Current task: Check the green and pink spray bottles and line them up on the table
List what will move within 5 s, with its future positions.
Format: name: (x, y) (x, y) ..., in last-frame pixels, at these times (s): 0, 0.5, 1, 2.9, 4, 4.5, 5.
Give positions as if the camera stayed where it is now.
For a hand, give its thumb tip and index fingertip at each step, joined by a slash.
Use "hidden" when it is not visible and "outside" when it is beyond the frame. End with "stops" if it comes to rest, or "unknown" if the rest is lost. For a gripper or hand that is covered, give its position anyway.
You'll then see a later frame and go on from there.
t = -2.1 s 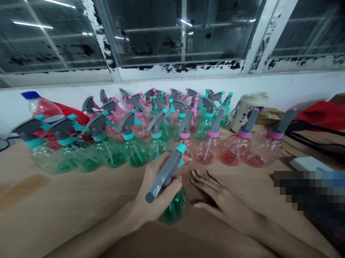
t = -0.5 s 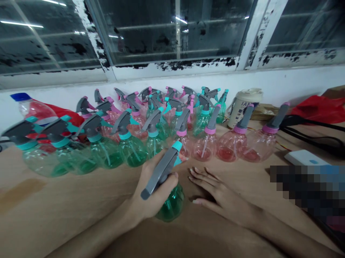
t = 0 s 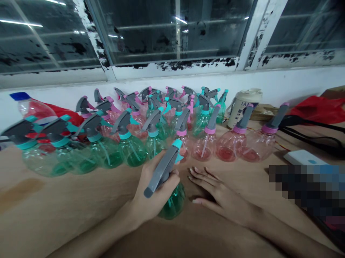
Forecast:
green spray bottle with grey trigger: (169, 191) (169, 191) hidden (169, 189) (44, 233) (25, 194) (14, 172)
right hand: (197, 203)/(188, 177) (197, 203)/(188, 177) (196, 203)/(188, 177) (196, 203)/(188, 175) (178, 206)/(174, 183) (128, 233)/(125, 214) (93, 235)/(92, 223)

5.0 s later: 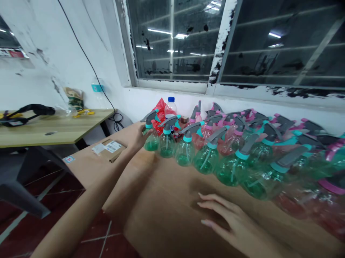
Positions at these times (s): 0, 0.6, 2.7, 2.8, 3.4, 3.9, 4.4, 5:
green spray bottle with grey trigger: (150, 137) (151, 129) stops
green spray bottle with grey trigger: (167, 141) (168, 142) (307, 228) (309, 233) (315, 235) (313, 234) (305, 231) (306, 229)
left hand: (151, 128)/(149, 124) (170, 137)/(165, 128) (331, 215)/(328, 217) (331, 216)/(324, 218) (335, 220)/(340, 220) (336, 222)/(344, 223) (326, 216)/(331, 218) (332, 218)/(337, 217)
right hand: (207, 221)/(199, 207) (167, 166)/(167, 152) outside/(301, 227) outside/(305, 228) outside/(299, 230) stops

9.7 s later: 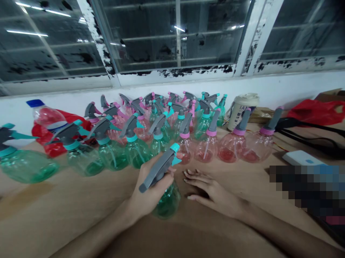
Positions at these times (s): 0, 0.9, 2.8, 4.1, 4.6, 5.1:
green spray bottle with grey trigger: (23, 161) (23, 161) (23, 161) (16, 175) (17, 165) (17, 165)
green spray bottle with grey trigger: (164, 191) (164, 191) hidden (52, 162) stops
green spray bottle with grey trigger: (82, 154) (82, 154) (82, 154) (82, 154) (82, 162) (87, 203)
right hand: (191, 201)/(183, 180) (191, 200)/(183, 181) (134, 218)/(133, 207) (158, 223)/(158, 213) (167, 240)/(164, 227) (178, 239)/(175, 221)

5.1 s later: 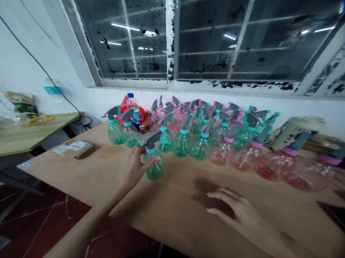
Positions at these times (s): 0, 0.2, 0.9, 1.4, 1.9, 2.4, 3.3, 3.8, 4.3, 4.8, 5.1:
green spray bottle with grey trigger: (153, 161) (180, 176) (214, 186) (213, 175) stops
left hand: (157, 156)/(149, 151) (188, 174)/(177, 161) (241, 180)/(238, 160) (223, 165)/(228, 163) stops
right hand: (213, 209)/(209, 199) (210, 207)/(208, 179) (214, 211)/(211, 170) (231, 196)/(227, 172) (233, 191)/(230, 175) (234, 191)/(230, 174) stops

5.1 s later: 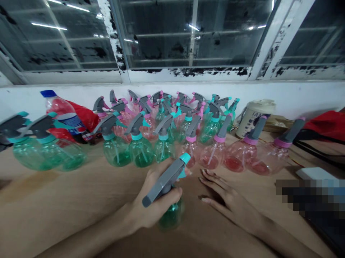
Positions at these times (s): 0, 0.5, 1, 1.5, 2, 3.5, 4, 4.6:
left hand: (178, 188)/(186, 181) (180, 187)/(184, 181) (180, 187)/(185, 178) (178, 186)/(180, 183) (180, 186)/(183, 181) (180, 184)/(185, 175) (180, 181)/(184, 179) (184, 188)/(180, 176)

